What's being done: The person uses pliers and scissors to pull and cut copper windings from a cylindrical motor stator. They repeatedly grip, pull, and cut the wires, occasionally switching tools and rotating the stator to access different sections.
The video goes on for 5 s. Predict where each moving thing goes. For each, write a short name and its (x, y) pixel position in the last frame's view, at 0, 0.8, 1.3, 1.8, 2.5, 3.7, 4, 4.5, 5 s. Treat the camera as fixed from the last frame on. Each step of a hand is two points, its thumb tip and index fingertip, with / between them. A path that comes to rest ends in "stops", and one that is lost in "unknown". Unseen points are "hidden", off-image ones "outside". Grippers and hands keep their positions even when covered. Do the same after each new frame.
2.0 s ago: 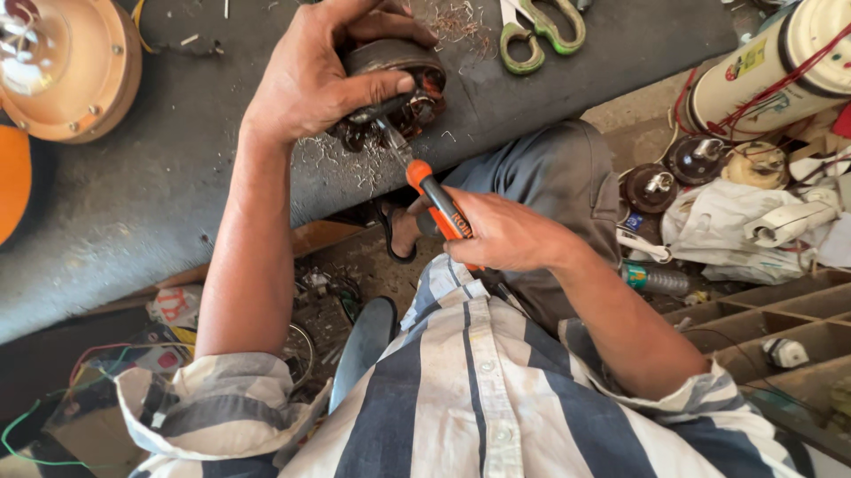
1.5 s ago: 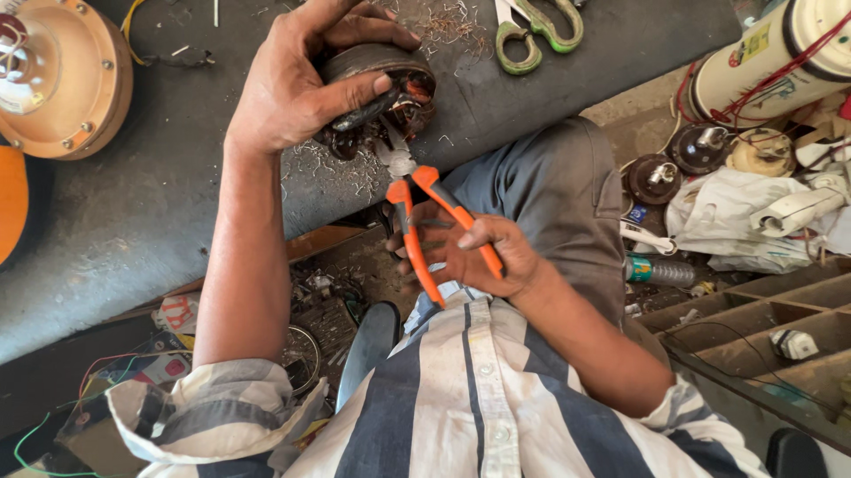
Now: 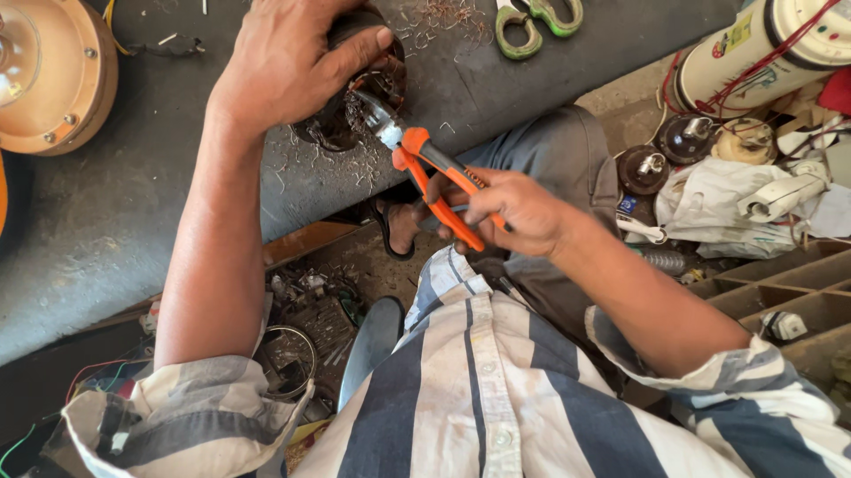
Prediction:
cylindrical motor stator: (352, 85) (335, 84) (343, 82) (347, 87) stops
orange-handled pliers: (423, 162) (382, 165) (387, 202) (393, 183) (405, 178) (391, 175) (396, 163) (394, 169) (394, 179)
left hand: (369, 41)/(358, 14) (329, 14)/outside (347, 23)/outside (356, 36)/outside (373, 55)/outside (363, 45)/outside (370, 47)/outside (372, 40)/outside (376, 50)/outside
right hand: (470, 216)/(421, 182) (409, 222)/(379, 194) (428, 281)/(378, 208) (443, 252)/(395, 212) (436, 241)/(405, 218) (430, 230)/(379, 193) (423, 229)/(400, 206) (424, 222)/(377, 187) (419, 238)/(386, 213)

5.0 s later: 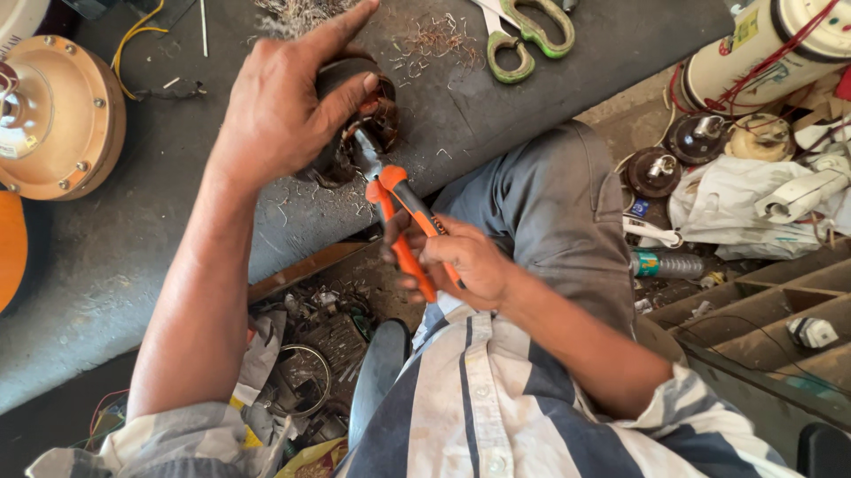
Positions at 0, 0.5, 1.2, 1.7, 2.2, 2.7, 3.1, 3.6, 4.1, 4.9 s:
cylindrical motor stator: (348, 119) (353, 110) (348, 114) (345, 116) (338, 105) (346, 112) (352, 120) (349, 148) (352, 151) (362, 124)
orange-handled pliers: (396, 202) (398, 189) (404, 213) (399, 205) (404, 193) (464, 249) (488, 242) (511, 61) (461, 11) (461, 11)
left hand: (370, 81)/outside (382, 70)/(381, 4) (361, 75)/(360, 5) (364, 81)/(364, 1) (353, 53)/(337, 12) (357, 70)/(348, 6) (365, 130)/(386, 31) (325, 112)/(283, 20) (353, 153)/(285, 38) (384, 122)/(323, 16)
right hand: (423, 259)/(390, 236) (416, 244)/(395, 215) (449, 266)/(399, 238) (416, 265)/(396, 242) (437, 243)/(398, 221) (514, 296)/(469, 264) (531, 294)/(489, 262) (519, 130)/(520, 77) (419, 123)/(366, 79) (409, 216)/(391, 155)

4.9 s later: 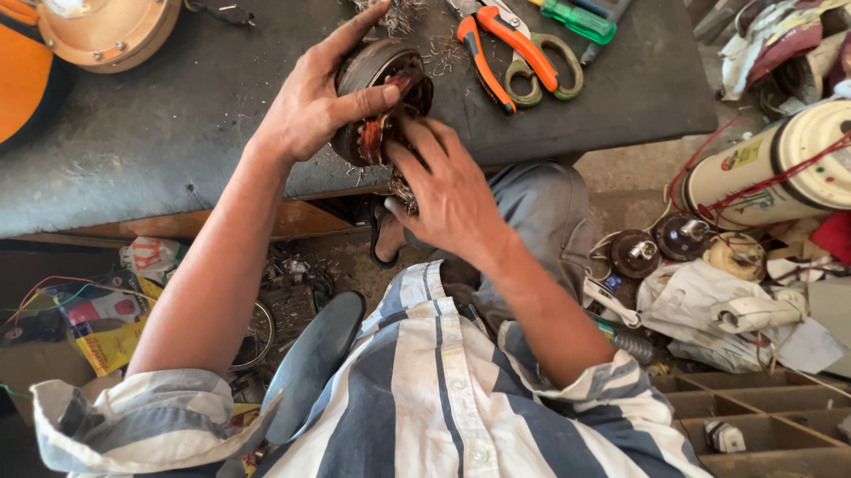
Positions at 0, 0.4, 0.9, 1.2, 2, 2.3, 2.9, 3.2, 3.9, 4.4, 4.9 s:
cylindrical motor stator: (380, 101) (379, 101) (383, 101) (383, 98) (388, 98) (391, 97) (401, 87) (407, 88) (412, 91) (403, 93) (404, 98)
orange-handled pliers: (497, 37) (497, 37) (497, 37) (497, 37) (497, 37) (497, 37) (557, 30) (498, 213) (454, 191) (444, 188) (450, 198)
tangled clump of copper wire: (403, 186) (407, 173) (403, 186) (414, 163) (412, 166) (414, 166) (414, 166) (414, 166) (412, 176) (414, 173) (406, 179)
left hand: (398, 104)/outside (384, 92)/(378, 10) (396, 94)/(391, 17) (392, 95)/(389, 14) (403, 97)/(404, 14) (403, 87)/(399, 10) (430, 43)/(426, 20) (440, 44)/(432, 24) (439, 48)/(429, 27) (424, 50)/(417, 30) (427, 51)/(410, 26)
right hand: (394, 199)/(396, 138) (409, 207)/(410, 177) (407, 155)/(410, 124) (446, 122)/(457, 115) (434, 134)/(449, 128) (488, 105)/(504, 76) (558, 102)/(568, 90) (510, 270)/(506, 240) (483, 253)/(485, 205) (471, 242)/(472, 205) (478, 267)/(465, 247)

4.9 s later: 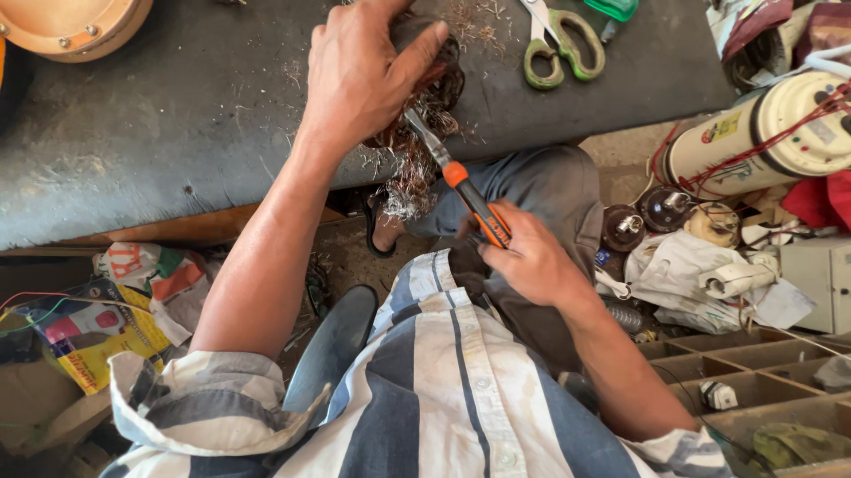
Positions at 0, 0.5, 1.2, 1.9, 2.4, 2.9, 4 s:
cylindrical motor stator: (412, 82) (393, 87) (419, 92) (397, 84) (319, 68) (354, 79) (355, 60)
orange-handled pliers: (463, 186) (455, 208) (471, 174) (484, 242) (569, 96) outside outside
tangled clump of copper wire: (414, 167) (398, 185) (418, 185) (439, 212) (502, 72) (437, 1) outside
left hand: (438, 30)/(417, 3) (387, 29)/outside (447, 61)/outside (407, 23)/outside (318, 6)/outside (372, 28)/outside (381, 25)/outside
right hand: (488, 254)/(474, 234) (464, 274)/(456, 259) (502, 240)/(491, 184) (486, 292)/(480, 272) (554, 167)/(556, 148) (506, 39)/outside (404, 123)/(410, 111)

